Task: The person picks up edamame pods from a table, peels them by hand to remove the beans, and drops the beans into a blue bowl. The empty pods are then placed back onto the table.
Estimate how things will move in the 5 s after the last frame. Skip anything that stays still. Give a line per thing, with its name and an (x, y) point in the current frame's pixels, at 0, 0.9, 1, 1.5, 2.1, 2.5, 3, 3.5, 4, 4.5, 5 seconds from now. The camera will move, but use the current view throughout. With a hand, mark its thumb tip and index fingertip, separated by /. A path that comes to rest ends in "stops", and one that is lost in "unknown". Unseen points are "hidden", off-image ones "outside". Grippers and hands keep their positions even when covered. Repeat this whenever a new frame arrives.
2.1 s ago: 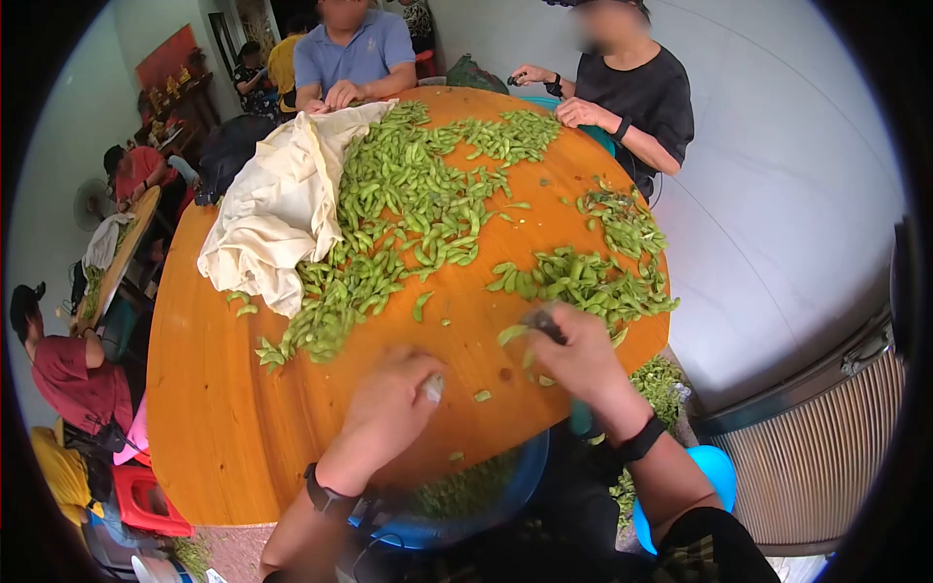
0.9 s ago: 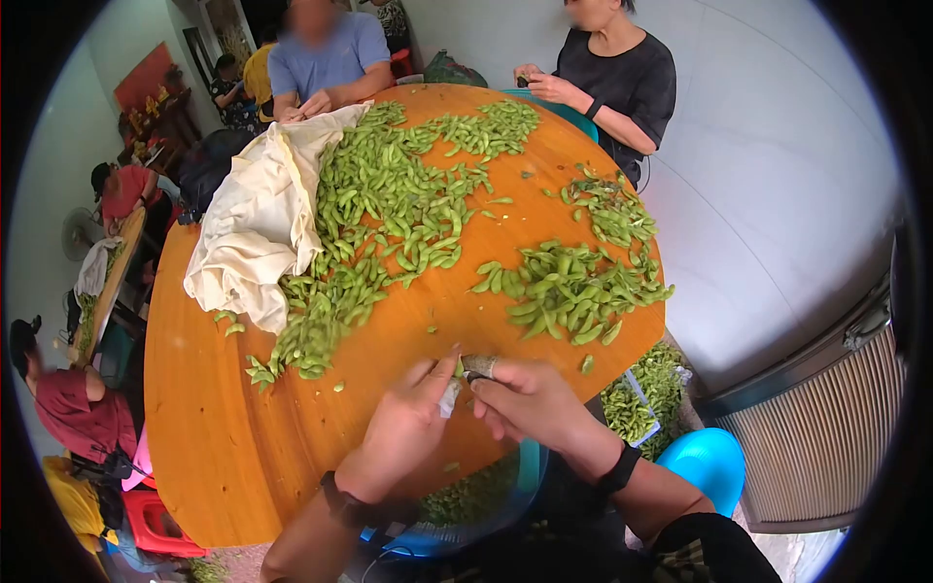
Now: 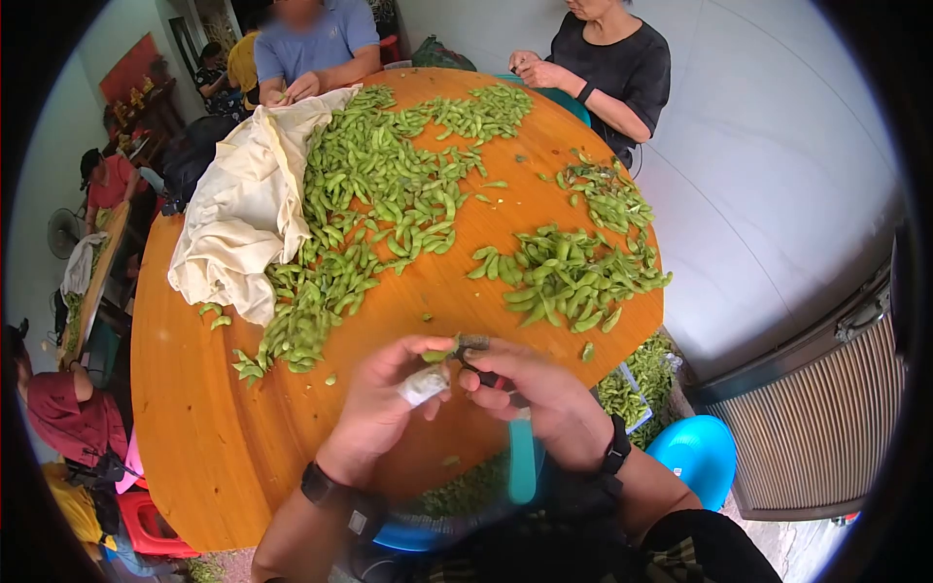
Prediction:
small knife with teal handle: (519, 420) (504, 412) (507, 415) (512, 414) (499, 425) (507, 425) (510, 426) (517, 422) (564, 414) stops
green edamame pod: (440, 354) (436, 360) (437, 360) (437, 353) (424, 356) (428, 364) (428, 371) (445, 366) hidden hidden hidden
left hand: (433, 363)/(444, 339) (431, 381)/(439, 334) (430, 381)/(438, 336) (433, 371)/(445, 341) (420, 373)/(439, 342) (425, 379)/(441, 344) (421, 379)/(443, 344) (431, 377)/(444, 353) (469, 429)/(469, 416) (370, 411)/(370, 397) (338, 350)/(327, 339)
right hand: (475, 353)/(458, 354) (458, 372)/(453, 381) (458, 369)/(450, 377) (462, 365)/(451, 372) (455, 364)/(445, 374) (460, 367)/(449, 371) (463, 368)/(447, 367) (478, 357)/(463, 361) (521, 359)/(510, 352) (530, 357)/(515, 350) (522, 363)/(504, 355)

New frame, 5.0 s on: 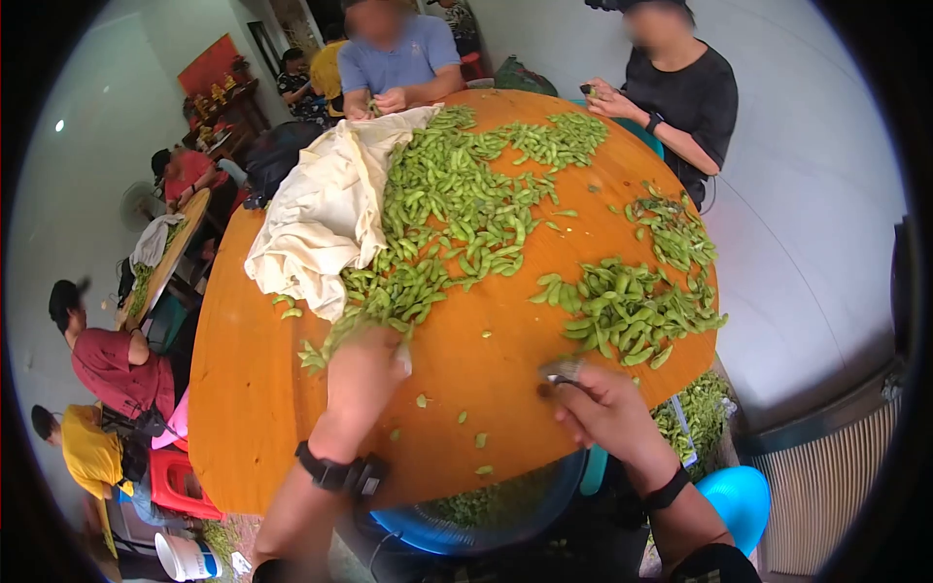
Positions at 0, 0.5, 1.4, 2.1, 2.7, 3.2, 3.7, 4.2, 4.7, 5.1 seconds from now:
small knife with teal handle: (598, 437) (549, 442) (545, 430) (508, 447) (500, 453) (624, 421) (617, 432) (609, 434) (549, 442) (538, 452)
green edamame pod: (397, 329) (487, 374) (468, 374) (455, 368) (448, 379) (600, 337) hidden hidden hidden hidden
left hand: (398, 353)/(390, 342) (476, 395)/(489, 365) (451, 379)/(468, 353) (443, 376)/(469, 363) (440, 378)/(462, 359) (411, 383)/(419, 369) (441, 363)/(445, 349) (403, 324)/(399, 315) (473, 402)/(488, 354) (471, 405)/(489, 363)
right hand: (564, 388)/(550, 379) (504, 390)/(503, 410) (496, 371)/(484, 384) (472, 387)/(464, 394) (464, 388)/(456, 393) (601, 354)/(599, 373) (589, 366)/(580, 362) (572, 376)/(563, 365) (506, 393)/(510, 415) (498, 397)/(493, 410)

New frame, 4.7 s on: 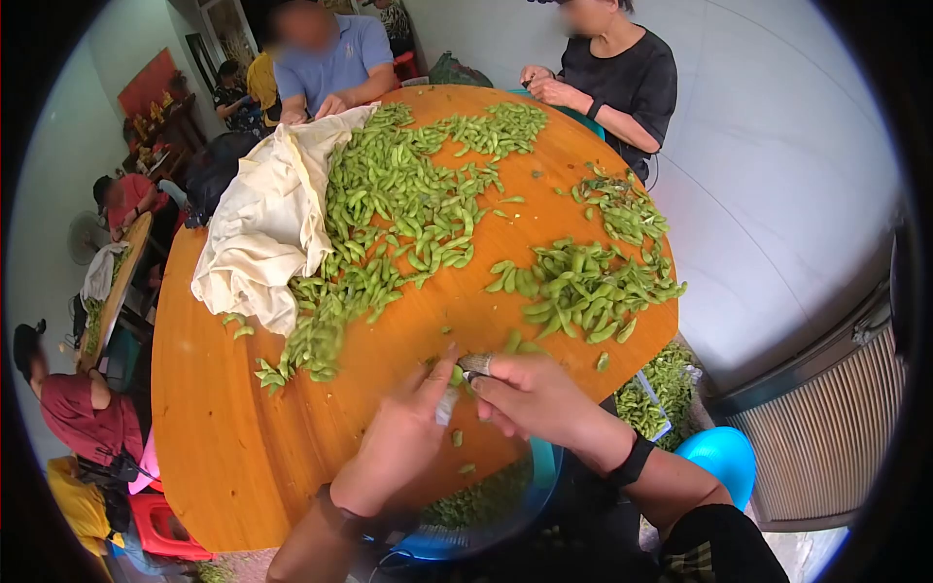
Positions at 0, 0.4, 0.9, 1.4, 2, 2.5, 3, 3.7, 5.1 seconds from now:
small knife with teal handle: (531, 429) (521, 441) (517, 440) (517, 438) (516, 430) (506, 439) (521, 428) (518, 449) (589, 422)
green edamame pod: (455, 375) (455, 384) (442, 379) (443, 382) (425, 360) (430, 370) (439, 375) (438, 381) (533, 348)
left hand: (444, 400)/(453, 348) (443, 403)/(456, 357) (434, 397)/(448, 353) (429, 391)/(445, 351) (424, 386)/(432, 352) (431, 394)/(433, 348) (429, 388)/(443, 362) (432, 398)/(449, 373) (381, 465)/(389, 447)
right hand: (478, 385)/(485, 407) (470, 391)/(467, 404) (465, 394)/(463, 410) (462, 380)/(450, 385) (464, 373)/(457, 387) (449, 390)/(449, 408) (460, 380)/(457, 393) (462, 391)/(454, 403) (546, 366)/(538, 350)

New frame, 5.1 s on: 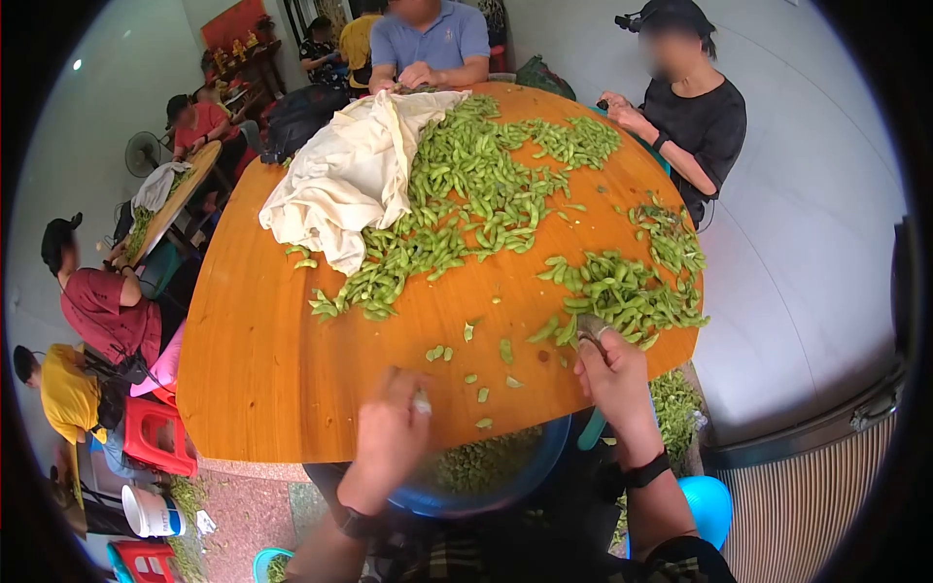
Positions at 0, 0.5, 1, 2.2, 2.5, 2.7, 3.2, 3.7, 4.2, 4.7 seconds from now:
small knife with teal handle: (599, 405) hidden hidden (542, 401) (544, 402) (541, 402) (543, 393) (546, 386) (538, 388) (540, 399)
shelled green beans: (449, 359) (475, 374) (475, 403) stops
left hand: (415, 398)/(426, 384) (477, 347)/(471, 335) (445, 296)/(439, 284) (480, 353)/(503, 309) (488, 356)/(504, 316) (490, 353)/(500, 317) (483, 348)/(498, 318) (475, 336)/(494, 314) (486, 348)/(495, 306) (477, 347)/(489, 331)
right hand: (576, 347)/(572, 333) (533, 347)/(535, 336) (532, 379)/(529, 366) (511, 348)/(507, 361) (512, 352)/(508, 367) (508, 350)/(506, 362) (510, 336)/(502, 339) (509, 335)/(499, 339) (511, 327)/(502, 330) (509, 343)/(498, 342)

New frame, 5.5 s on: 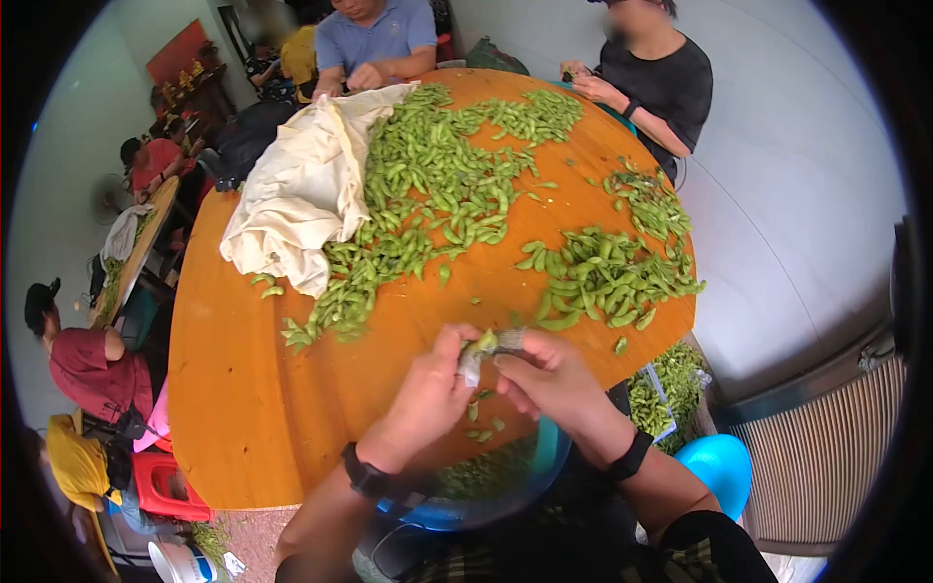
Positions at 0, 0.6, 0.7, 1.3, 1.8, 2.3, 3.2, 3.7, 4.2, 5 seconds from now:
small knife with teal handle: (545, 412) (582, 374) (584, 384) (527, 392) (515, 398) (509, 406) (512, 400) (535, 391) hidden hidden
green edamame pod: (485, 343) (540, 330) hidden hidden hidden hidden hidden hidden hidden hidden
green edamame pod: hidden hidden hidden (464, 329) (472, 331) (468, 338) (452, 329) (472, 324) (527, 349) hidden
left hand: (467, 368)/(472, 339) (360, 319)/(358, 313) (360, 320)/(359, 311) (457, 355)/(464, 319) (451, 357)/(462, 318) (448, 357)/(459, 326) (444, 354)/(453, 325) (431, 355)/(453, 333) (444, 416)/(448, 400) (492, 468)/(500, 451)
right hand: (499, 361)/(490, 359) (558, 332)/(548, 320) (549, 338)/(533, 318) (478, 344)/(473, 362) (476, 343)/(471, 353) (472, 350)/(464, 356) (464, 345)/(457, 354) (492, 329)/(479, 329) (505, 400)/(501, 389) (557, 360)/(560, 351)

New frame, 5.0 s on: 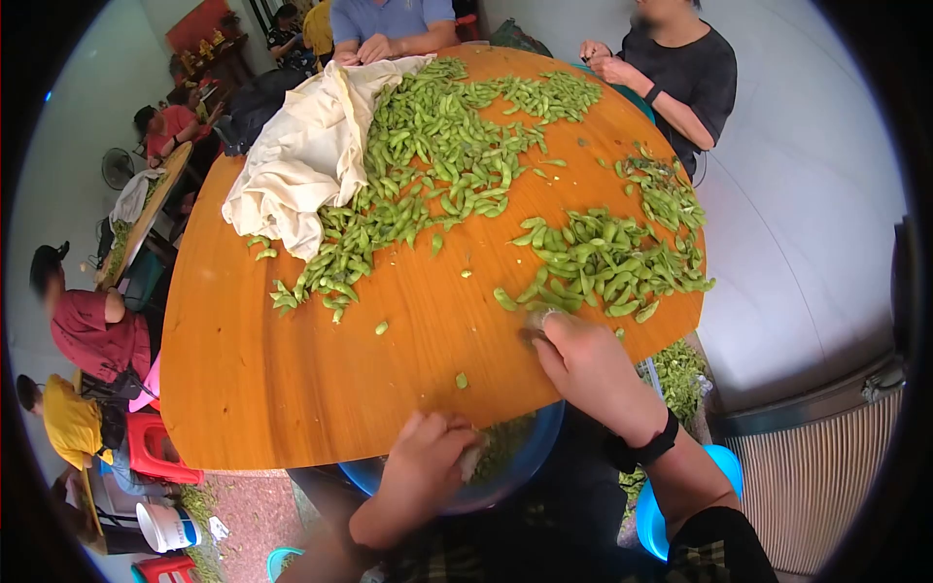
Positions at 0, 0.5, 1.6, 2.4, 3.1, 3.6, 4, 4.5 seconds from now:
small knife with teal handle: hidden hidden (589, 379) (536, 392) (544, 393) (522, 399) (560, 370) (577, 373)
green edamame pod: (436, 243) (436, 243) (453, 268) (473, 321) (477, 322) (467, 325) (513, 295) (520, 305)
left hand: (464, 453)/(473, 436) (410, 346)/(410, 330) (451, 276)/(450, 261) (469, 332)/(483, 302) (476, 338)/(469, 312) (454, 336)/(465, 312) (393, 341)/(409, 334) (420, 470)/(424, 463)
right hand: (544, 344)/(549, 334) (545, 346)/(545, 330) (540, 335)/(532, 323) (490, 334)/(483, 346) (490, 332)/(478, 335) (480, 340)/(469, 340) (537, 299)/(527, 295) (546, 313)/(539, 316)

